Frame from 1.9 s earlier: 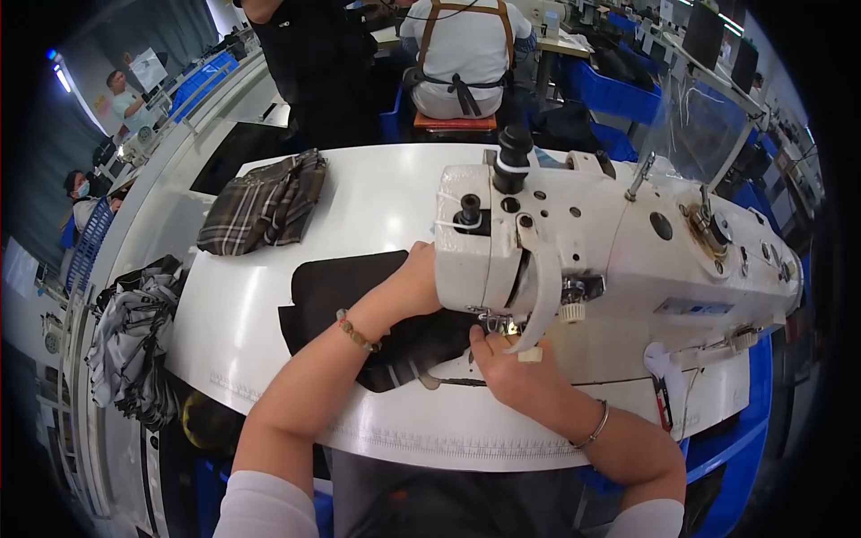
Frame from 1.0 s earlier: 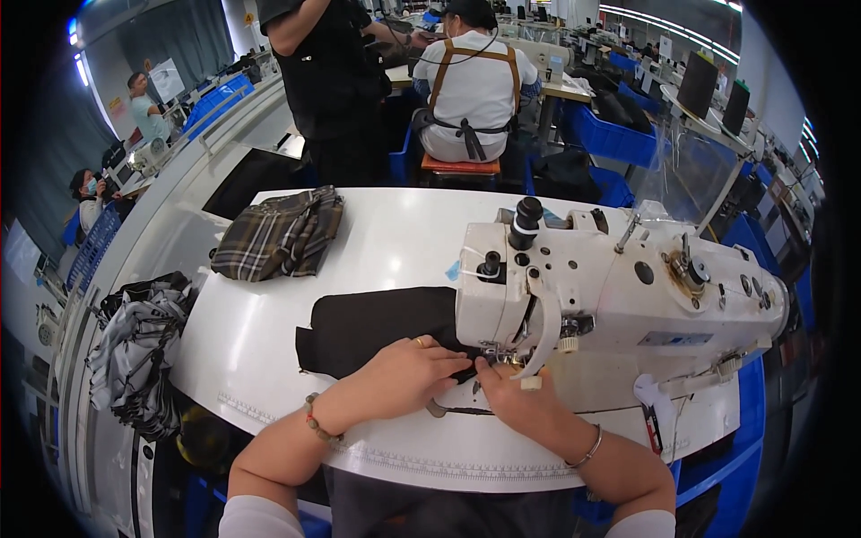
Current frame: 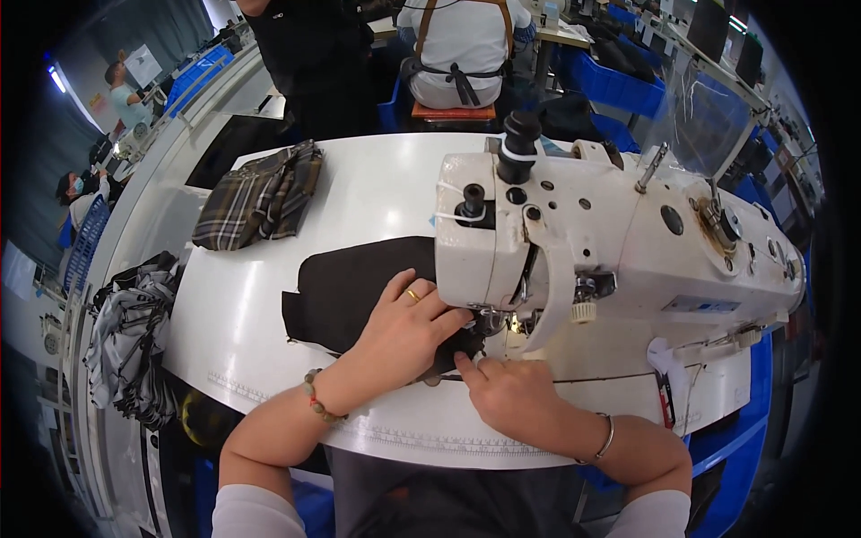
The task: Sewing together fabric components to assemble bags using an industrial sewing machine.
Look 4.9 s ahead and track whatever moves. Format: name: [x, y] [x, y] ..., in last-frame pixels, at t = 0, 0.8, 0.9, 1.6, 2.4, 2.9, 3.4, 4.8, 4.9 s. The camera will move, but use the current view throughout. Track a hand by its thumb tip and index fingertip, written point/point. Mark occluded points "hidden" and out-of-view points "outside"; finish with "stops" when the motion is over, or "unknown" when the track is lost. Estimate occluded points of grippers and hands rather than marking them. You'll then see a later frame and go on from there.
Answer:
black fabric bag panel with lining: [379, 299] [378, 308] [377, 307] [377, 311] [376, 307] [387, 334] [386, 346] [400, 348] [399, 347]
left hand: [439, 335]/[463, 317] [457, 351]/[471, 336] [456, 348]/[470, 334] [454, 347]/[467, 329] [447, 343]/[465, 318] [435, 370]/[461, 330] [447, 376]/[466, 330] [424, 393]/[455, 349] [420, 394]/[451, 350]
right hand: [478, 382]/[463, 359] [482, 391]/[471, 358] [479, 383]/[465, 353] [477, 386]/[468, 359] [482, 376]/[476, 355] [452, 407]/[465, 366] [458, 406]/[467, 364] [471, 399]/[464, 381] [465, 412]/[459, 397]

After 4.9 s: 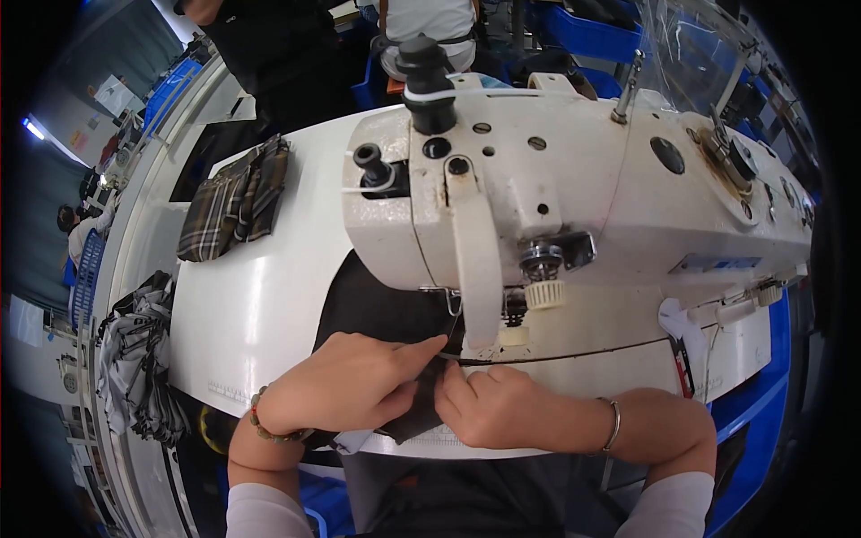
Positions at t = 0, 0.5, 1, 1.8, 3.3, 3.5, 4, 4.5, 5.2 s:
black fabric bag panel with lining: [382, 336] [387, 339] [387, 350] [392, 328] [391, 288] [392, 294] [388, 290] [372, 256] [373, 254]
left hand: [407, 385]/[437, 334] [392, 392]/[420, 343] [424, 417]/[448, 375] [443, 388]/[456, 342] [427, 360]/[419, 343] [437, 370]/[441, 361] [426, 370]/[458, 349] [433, 338]/[456, 309] [447, 324]/[450, 312]
right hand: [462, 398]/[454, 382] [446, 412]/[448, 393] [449, 446]/[448, 423] [458, 413]/[461, 398] [470, 382]/[462, 359] [472, 405]/[459, 378] [474, 408]/[463, 381] [479, 363]/[468, 337] [467, 377]/[452, 349]

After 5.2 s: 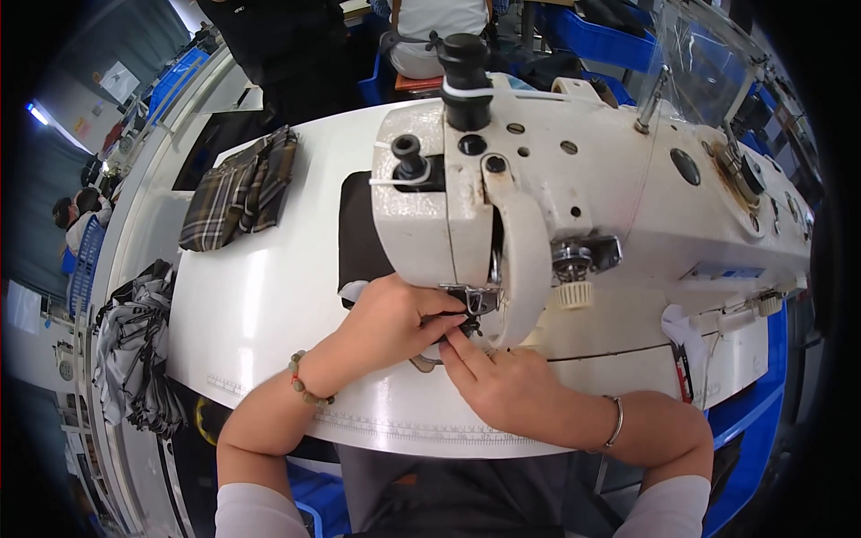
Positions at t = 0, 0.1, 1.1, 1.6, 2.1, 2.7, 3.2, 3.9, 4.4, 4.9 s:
black fabric bag panel with lining: [379, 250] [375, 252] [375, 262] [377, 247] [377, 247] [368, 269] [369, 280] [370, 282] [366, 275] [361, 324]
left hand: [452, 322]/[456, 311] [445, 324]/[450, 308] [444, 342]/[458, 323] [441, 323]/[457, 297] [443, 325]/[459, 298] [441, 343]/[463, 319] [446, 349]/[462, 327] [445, 363]/[454, 350] [448, 335]/[462, 316] [433, 334]/[420, 298]
right hand: [471, 376]/[456, 348] [471, 381]/[457, 352] [469, 385]/[455, 358] [472, 361]/[460, 336] [475, 357]/[466, 338] [479, 375]/[468, 347] [481, 382]/[475, 365] [475, 397]/[470, 384] [480, 367]/[473, 347] [456, 367]/[469, 337]

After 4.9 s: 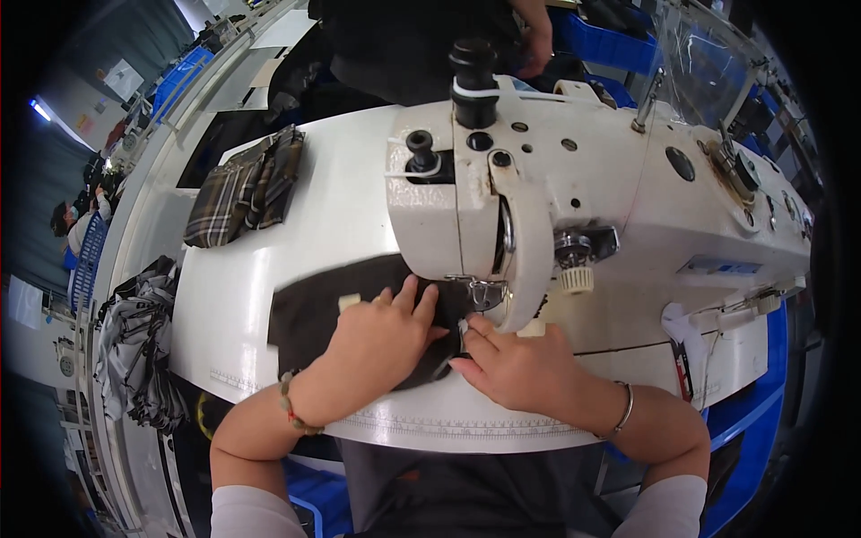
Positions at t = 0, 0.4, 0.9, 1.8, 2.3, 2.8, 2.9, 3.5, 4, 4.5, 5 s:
black fabric bag panel with lining: [366, 320] [408, 402] [414, 404] [419, 406] [429, 407] [423, 404] [424, 403] [439, 418] [433, 411] stops
left hand: [437, 330]/[425, 295] [434, 348]/[418, 309] [439, 361]/[436, 345] [441, 370]/[439, 353] [442, 377]/[442, 345] [445, 360]/[440, 340] [442, 362]/[443, 342] [437, 387]/[431, 369] [440, 378]/[411, 356] [440, 373]/[420, 360] [443, 378]/[415, 366]
right hand: [460, 364]/[473, 334] [470, 362]/[475, 343] [465, 364]/[471, 345] [462, 382]/[466, 362] [469, 371]/[450, 357] [467, 370]/[465, 350] [468, 368]/[464, 349] [461, 386]/[462, 369] [466, 371]/[473, 363] [468, 374]/[483, 369] [466, 377]/[485, 374]

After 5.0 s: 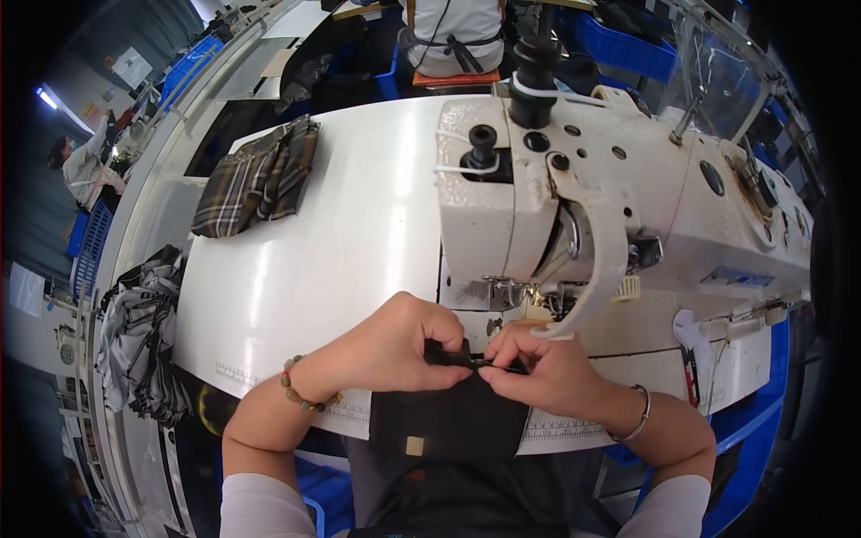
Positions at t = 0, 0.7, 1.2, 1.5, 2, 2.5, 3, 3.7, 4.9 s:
black fabric bag panel with lining: [447, 410] [449, 411] [429, 410] [414, 414] [387, 380] [378, 353] [386, 291] [400, 263] [393, 257]
left hand: [462, 377]/[434, 364] [468, 379]/[477, 357] [455, 370]/[464, 358] [450, 382]/[460, 374] [449, 342]/[465, 316] [417, 299]/[420, 274] [448, 312]/[462, 290] [479, 295]/[486, 275] [457, 308]/[480, 293]
right hand: [483, 376]/[502, 373] [488, 373]/[503, 364] [480, 379]/[472, 345] [497, 375]/[471, 369] [485, 361]/[471, 356] [495, 349]/[473, 335] [491, 322]/[480, 310] [501, 317]/[497, 306] [517, 310]/[511, 309]

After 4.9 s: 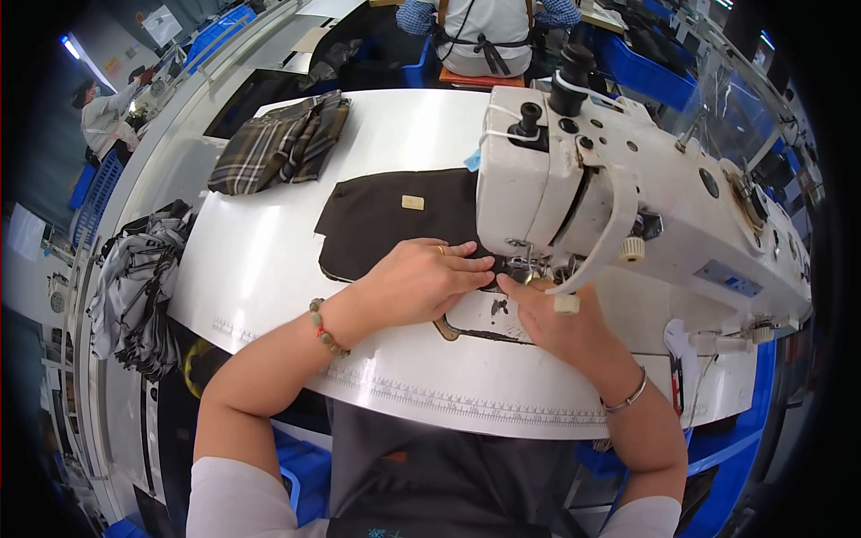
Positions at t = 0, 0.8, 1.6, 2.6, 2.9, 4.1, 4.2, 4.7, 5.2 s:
black fabric bag panel with lining: [409, 231] [421, 313] [422, 309] [421, 308] [423, 308] [427, 319] [428, 320] [425, 319] [422, 313]
left hand: [464, 288]/[487, 277] [462, 318]/[490, 290] unknown
right hand: [521, 297]/[515, 295] [529, 302]/[513, 286] [527, 297]/[514, 284] [509, 329]/[497, 308] [460, 427]/[460, 385] [485, 418]/[476, 407] [485, 418]/[476, 406] [485, 420]/[478, 409] [472, 428]/[472, 417]

